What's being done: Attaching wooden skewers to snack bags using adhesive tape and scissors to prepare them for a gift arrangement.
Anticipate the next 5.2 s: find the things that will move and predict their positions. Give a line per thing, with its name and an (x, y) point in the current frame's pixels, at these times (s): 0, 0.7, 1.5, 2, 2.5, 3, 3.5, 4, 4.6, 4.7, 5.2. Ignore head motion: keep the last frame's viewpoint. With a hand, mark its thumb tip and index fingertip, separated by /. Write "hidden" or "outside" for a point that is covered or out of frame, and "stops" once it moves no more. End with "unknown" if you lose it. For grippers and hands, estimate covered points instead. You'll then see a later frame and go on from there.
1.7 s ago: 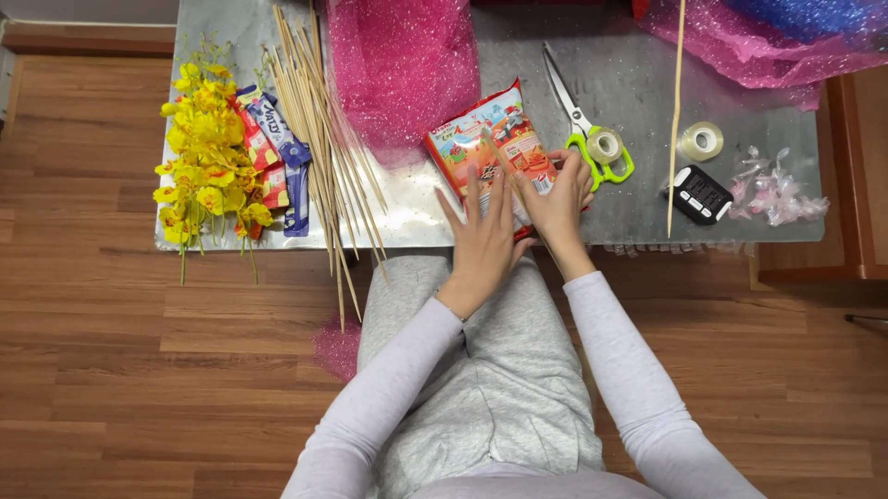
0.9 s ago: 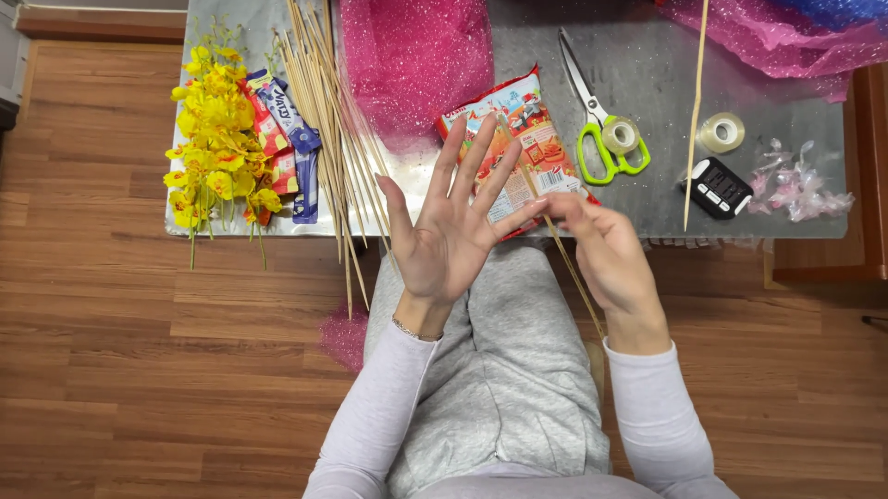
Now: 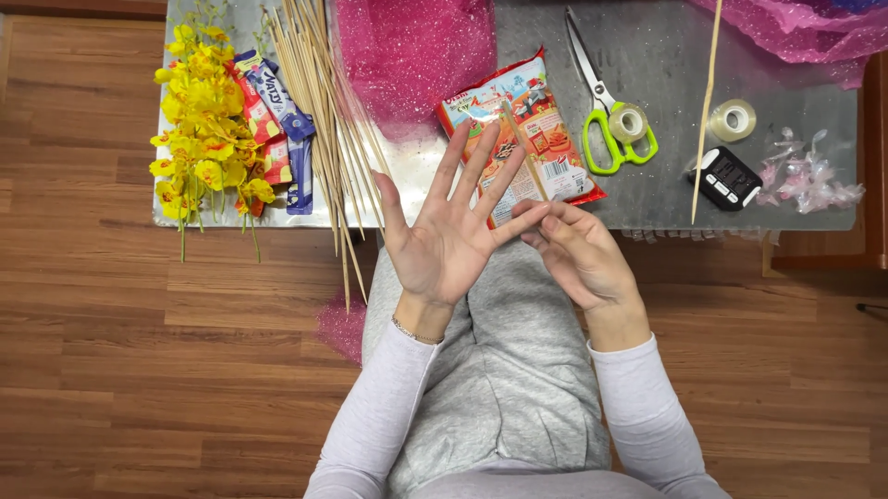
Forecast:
left hand: (376, 177)/(464, 126) (535, 200)/(501, 125) (557, 196)/(509, 110) (559, 196)/(513, 109) (554, 194)/(512, 111) (550, 195)/(511, 112) (547, 197)/(515, 110) (550, 198)/(514, 114) (549, 197)/(510, 113) (550, 197)/(511, 112) (540, 195)/(507, 110)
right hand: (548, 224)/(534, 213) (626, 210)/(624, 202) (546, 167)/(549, 164) (543, 171)/(548, 169) (540, 171)/(549, 172) (531, 173)/(547, 175) (530, 172)/(547, 174) (522, 171)/(549, 176) (534, 164)/(569, 171) (540, 165)/(573, 168) (530, 163)/(565, 152)

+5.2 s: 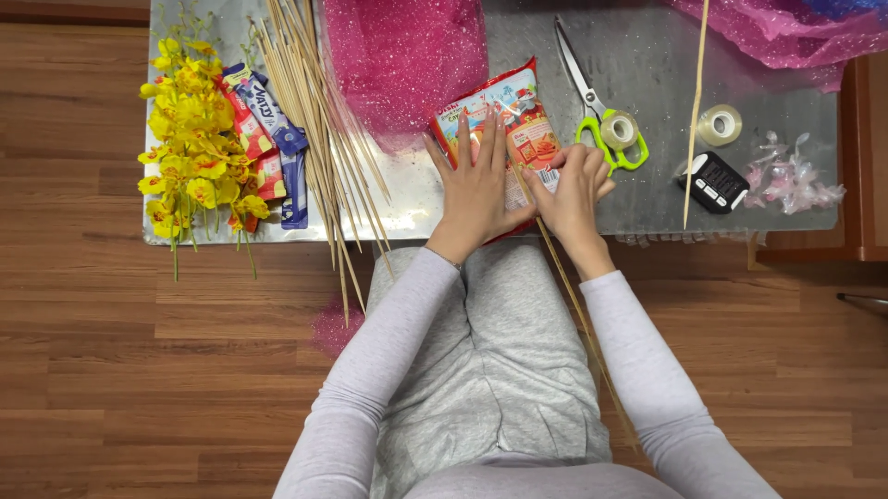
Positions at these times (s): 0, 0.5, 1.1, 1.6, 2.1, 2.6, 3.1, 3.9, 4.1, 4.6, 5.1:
red Oishi snack bag: (502, 147) (507, 155) (497, 164) (500, 142) (496, 134) (500, 138) (512, 159) outside outside outside outside
wooden skewer: (565, 280) (565, 280) (544, 237) (536, 212) (529, 209) (535, 219) (542, 229) (806, 175) (849, 131) (756, 91) (710, 97)
left hand: (535, 205)/(500, 122) (532, 205)/(500, 121) (524, 246)/(516, 181) (514, 219)/(492, 148) (511, 209)/(491, 136) (514, 211)/(481, 132) (517, 207)/(468, 114) (832, 150)/outside outside outside outside
right hand: (523, 172)/(558, 162) (524, 172)/(560, 165) (519, 175)/(552, 152) (520, 197)/(517, 172) (517, 197)/(520, 170) (502, 162)/(495, 134) (536, 224)/(545, 183) (766, 144)/(769, 144) (835, 51)/(830, 52) outside (690, 23)/(683, 22)

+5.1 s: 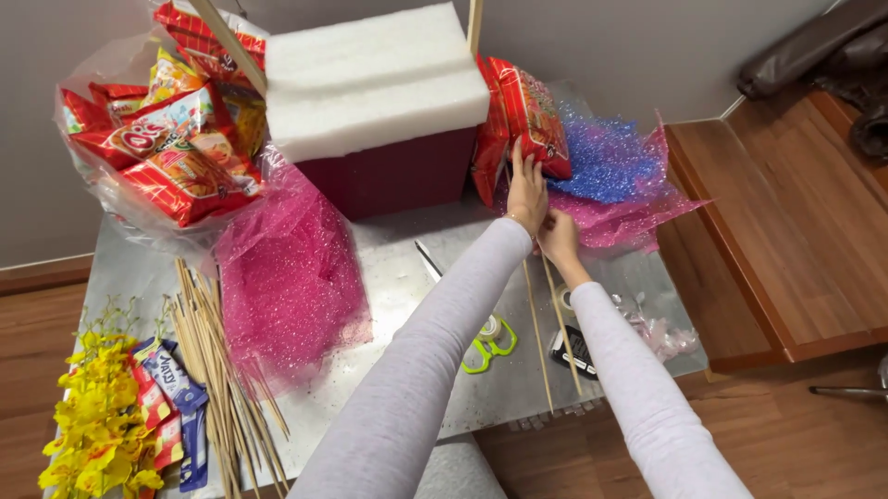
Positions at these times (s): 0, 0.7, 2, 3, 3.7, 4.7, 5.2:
red Oishi snack bag: (527, 118) (407, 235) stops
red Oishi snack bag: (187, 183) (187, 183) (208, 163) (392, 358) (392, 374) (358, 419) (358, 419)
left hand: (544, 199)/(546, 182) (294, 197)/(270, 173) (215, 229)/(169, 209) (398, 391)/(361, 342) (429, 425)/(391, 365) (241, 452)/(221, 447) (238, 442)/(227, 457)
right hand: (540, 222)/(535, 221) (330, 181)/(326, 181) (258, 187)/(241, 139) (413, 346)/(439, 311) (409, 377)/(390, 348) outside (250, 413)/(254, 400)

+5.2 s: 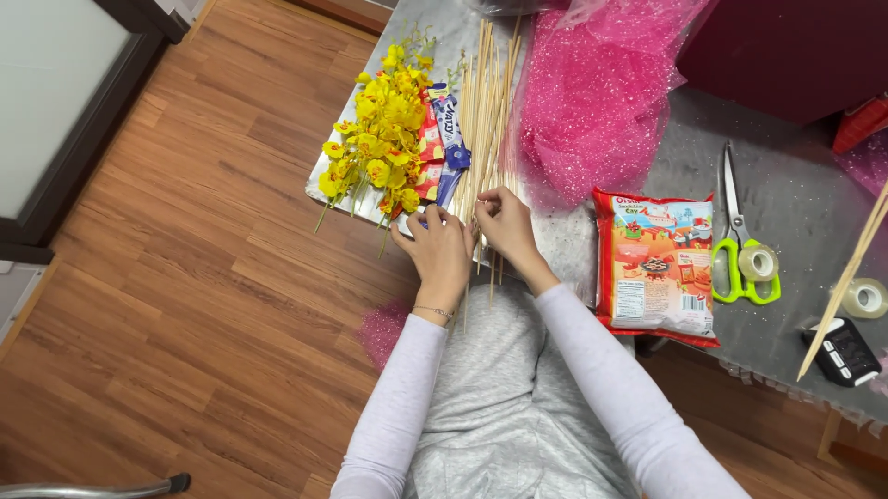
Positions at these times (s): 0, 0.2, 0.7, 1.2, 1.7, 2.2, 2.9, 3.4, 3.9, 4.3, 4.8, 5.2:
red Oishi snack bag: (656, 268) (656, 268) (656, 268) (656, 268) (656, 268) (656, 268) (678, 272) (700, 263) (727, 271) stops
wooden skewer: hidden hidden hidden hidden (461, 180) (468, 189) (680, 295) (669, 342) (708, 346) (708, 346) (708, 346) (681, 339)
left hand: (469, 225)/(454, 232) (467, 236)/(454, 237) (455, 231)/(444, 232) (464, 229)/(455, 234) (454, 226)/(443, 239) (453, 224)/(443, 237) (654, 269)/(663, 228) (690, 303)/(703, 260) (677, 221)/(740, 187) (646, 208)/(707, 185) (642, 211)/(694, 177) (701, 270)/(718, 217)
right hand: (478, 208)/(481, 200) (467, 206)/(478, 194) (474, 197)/(480, 191) (465, 192)/(470, 197) (465, 192)/(471, 190) (469, 189)/(479, 191) (657, 328)/(682, 291) (644, 355)/(677, 328) (754, 309)/(735, 284) (741, 306)/(702, 281) (735, 317)/(734, 308) (664, 311)/(751, 280)

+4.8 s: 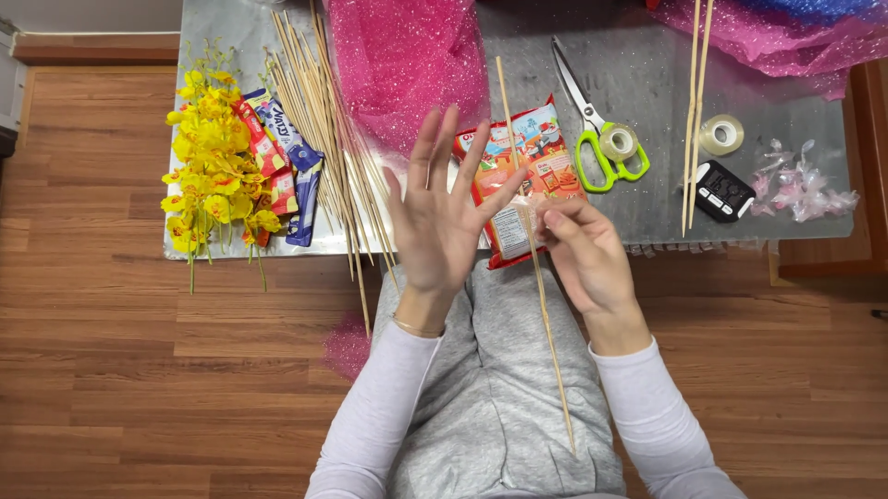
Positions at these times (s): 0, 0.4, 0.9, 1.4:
wooden skewer: (536, 256) (534, 257) (591, 261) (585, 312)
left hand: (387, 174)/(434, 115) (503, 192)/(485, 139) (549, 196)/(539, 140) (572, 259)/(556, 193)
right hand: (552, 221)/(548, 213) (518, 235)/(571, 175) (577, 230)/(617, 166) (573, 302)/(619, 243)

